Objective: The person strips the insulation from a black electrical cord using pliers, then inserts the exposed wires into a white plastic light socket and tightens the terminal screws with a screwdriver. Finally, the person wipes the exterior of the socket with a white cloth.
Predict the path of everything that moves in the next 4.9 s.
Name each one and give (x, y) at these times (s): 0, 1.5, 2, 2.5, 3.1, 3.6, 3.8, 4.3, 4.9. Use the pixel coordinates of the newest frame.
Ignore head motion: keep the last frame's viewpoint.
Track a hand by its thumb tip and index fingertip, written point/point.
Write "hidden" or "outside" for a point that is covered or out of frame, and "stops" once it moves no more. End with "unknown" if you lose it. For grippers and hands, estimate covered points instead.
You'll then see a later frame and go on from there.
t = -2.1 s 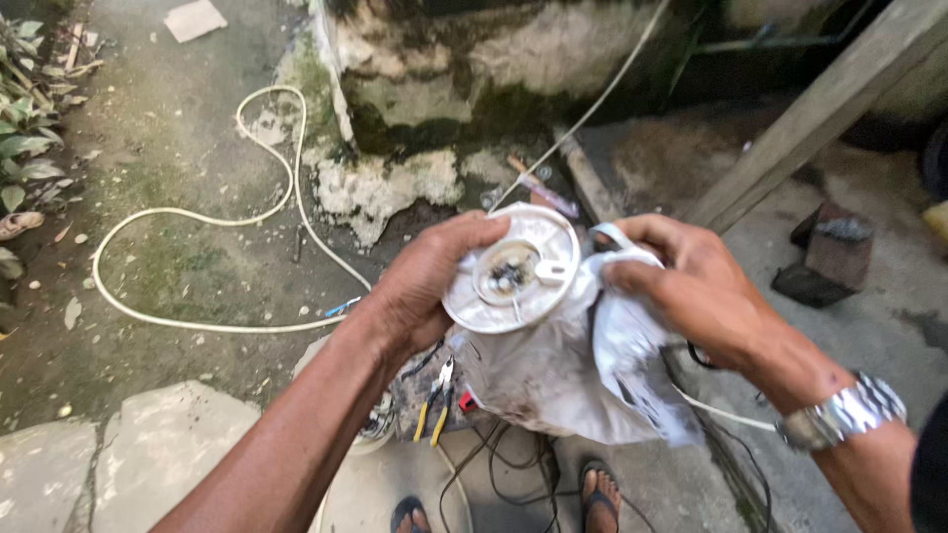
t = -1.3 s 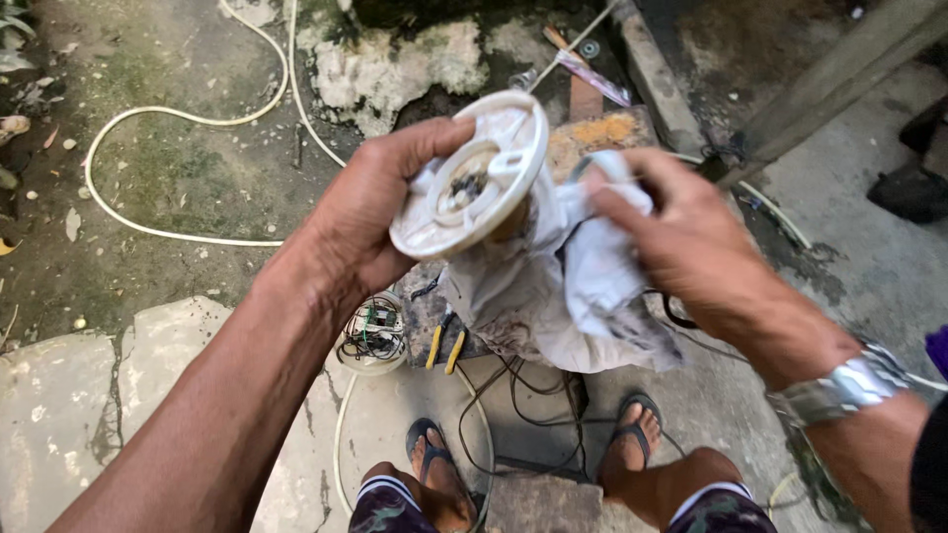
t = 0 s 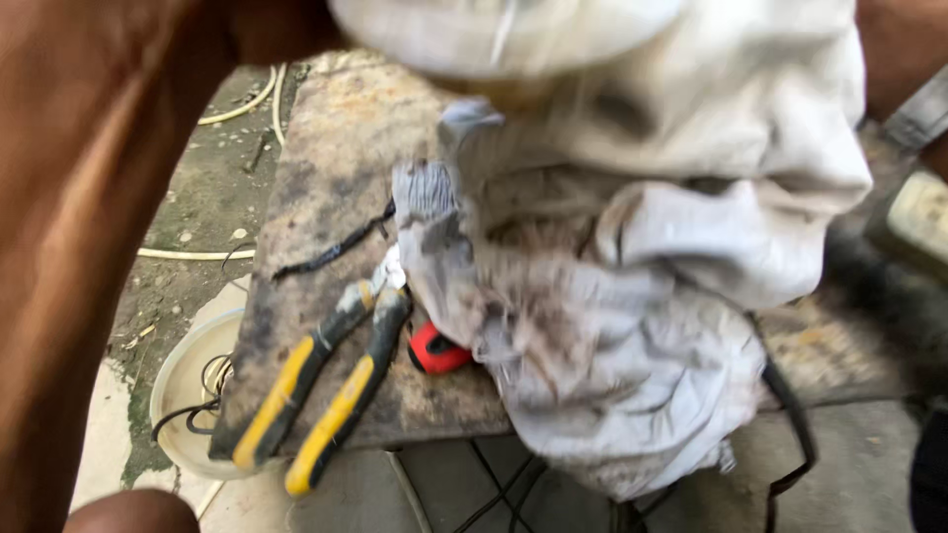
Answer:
round white plastic light socket: (504, 30) (335, 466) (307, 492) (310, 431) (341, 462) (378, 276) (374, 305) (430, 454) (339, 387)
stained white cloth: (622, 252) (609, 319) (616, 504) (628, 476) (651, 531) (615, 380) (599, 384) (611, 316) (611, 407)
black electrical cord: (792, 415) (792, 415) (716, 374) (707, 358) (730, 333) (729, 463) outside stops
left hand: outside (300, 406)/(326, 410) (237, 453)/(300, 421) (208, 405)/(285, 360) (258, 488)/(355, 339) (283, 248)/(351, 221) (278, 286)/(339, 261) (329, 428)/(382, 397) (258, 350)/(268, 361)
right hand: outside (638, 128)/(618, 110) (719, 29)/(678, 56) outside/(828, 102) outside/(772, 36) (683, 122)/(607, 120) (700, 204)/(573, 167) (576, 89)/(562, 127) (482, 301)/(462, 241)

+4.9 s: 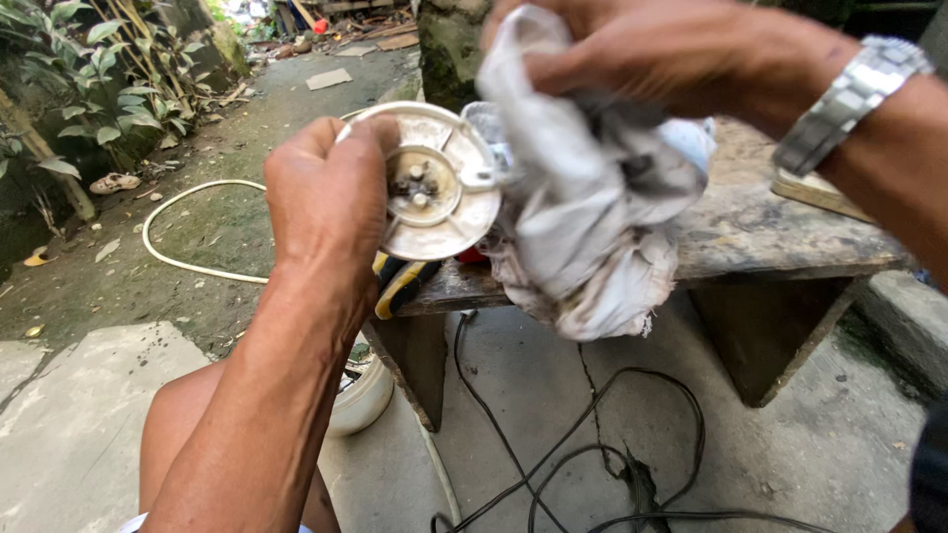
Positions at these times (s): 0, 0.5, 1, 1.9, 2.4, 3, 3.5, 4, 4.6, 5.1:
round white plastic light socket: (422, 181) (436, 182) (436, 160) (413, 126) (407, 106) (428, 124) (429, 122) (490, 64) (493, 57) (566, 84)
stained white cloth: (592, 185) (552, 220) (554, 214) (537, 219) (544, 232) (541, 252) (546, 251) (566, 217) (542, 214) (500, 235)
left hand: (386, 134)/(387, 151) (380, 26)/(415, 99) (393, 48)/(414, 96) (353, 44)/(369, 61) (352, 28)/(374, 54) (376, 22)/(396, 58) (435, 39)/(424, 79) (531, 120)/(505, 151) (461, 72)/(499, 76) (392, 117)/(435, 107)
right hand: (512, 76)/(502, 66) (434, 96)/(438, 127) (454, 89)/(464, 90) (475, 78)/(478, 123) (466, 107)/(480, 146) (460, 131)/(480, 116) (481, 85)/(509, 114) (575, 46)/(583, 101) (533, 46)/(535, 71) (625, 11)/(616, 61)

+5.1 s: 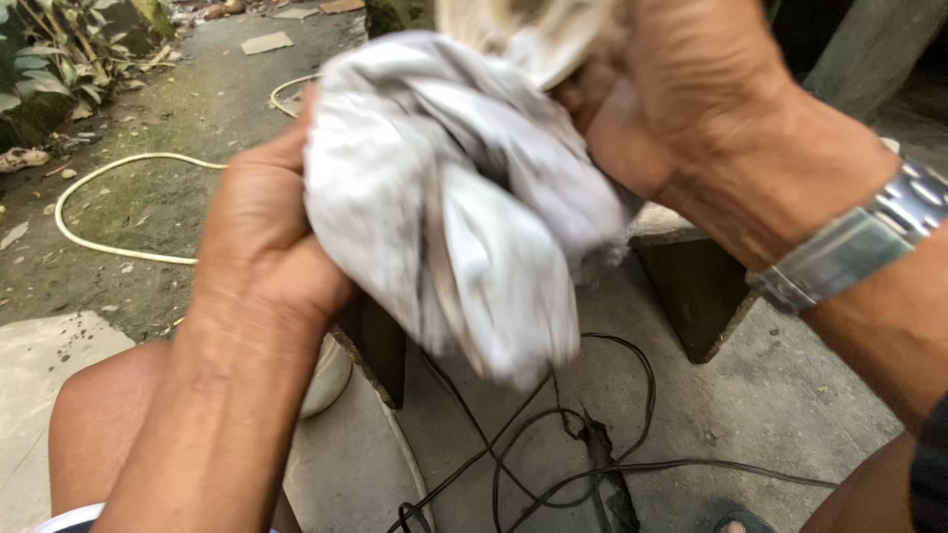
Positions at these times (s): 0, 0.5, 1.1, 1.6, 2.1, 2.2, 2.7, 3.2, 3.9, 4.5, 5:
round white plastic light socket: (526, 30) (628, 39) (645, 39) (667, 32) (663, 31) (660, 39) (640, 34) (642, 27) (651, 27) (658, 20) (625, 42)
stained white cloth: (459, 200) (551, 188) (594, 254) (527, 168) (607, 262) (595, 247) (564, 239) (582, 248) (581, 249) (613, 270) (596, 280)
left hand: (335, 65)/(384, 56) outside/(480, 11) (537, 97)/(558, 74) (449, 15)/(458, 4) (579, 101)/(606, 75) (573, 101)/(606, 68) (568, 78)/(614, 15) (555, 141)/(597, 95) (552, 97)/(582, 56) (628, 125)/(652, 74) (593, 148)/(623, 106)
right hand: outside/(579, 4) outside/(634, 2) outside/(609, 3) outside/(649, 3) outside outside outside outside outside outside/(613, 3) outside/(606, 3)

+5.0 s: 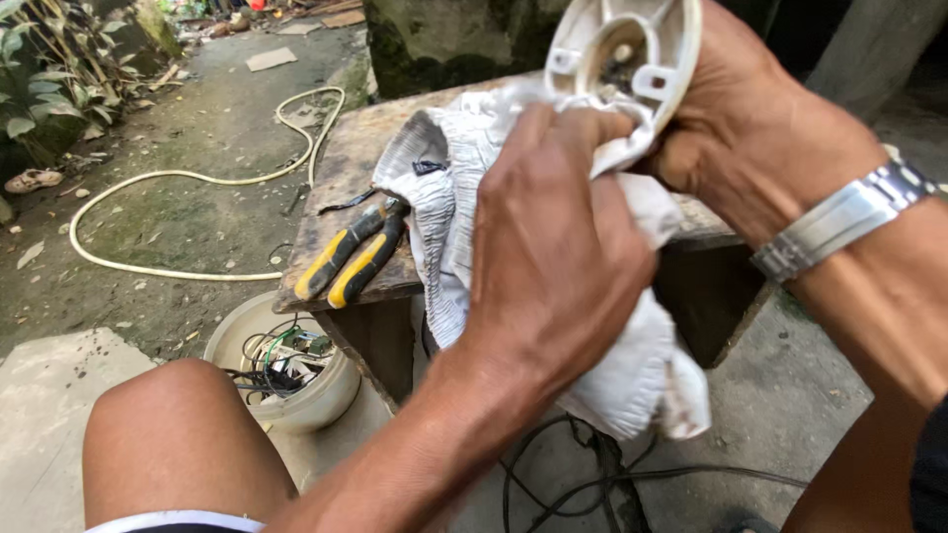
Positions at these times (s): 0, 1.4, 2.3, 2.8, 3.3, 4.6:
round white plastic light socket: (625, 67) (663, 48) (668, 50) (650, 59) (601, 129) (674, 78)
stained white cloth: (600, 296) (623, 242) (624, 257) (628, 276) (572, 296) (565, 267)
left hand: (596, 170)/(624, 129) (562, 48)/(591, 75) (589, 69)/(625, 82) (614, 104)/(644, 41) (568, 198)/(589, 165) (578, 89)/(582, 53)
right hand: outside/(607, 31) (635, 45)/(631, 67) outside/(620, 23) outside/(608, 26) (560, 86)/(553, 135) (637, 7)/(596, 65)

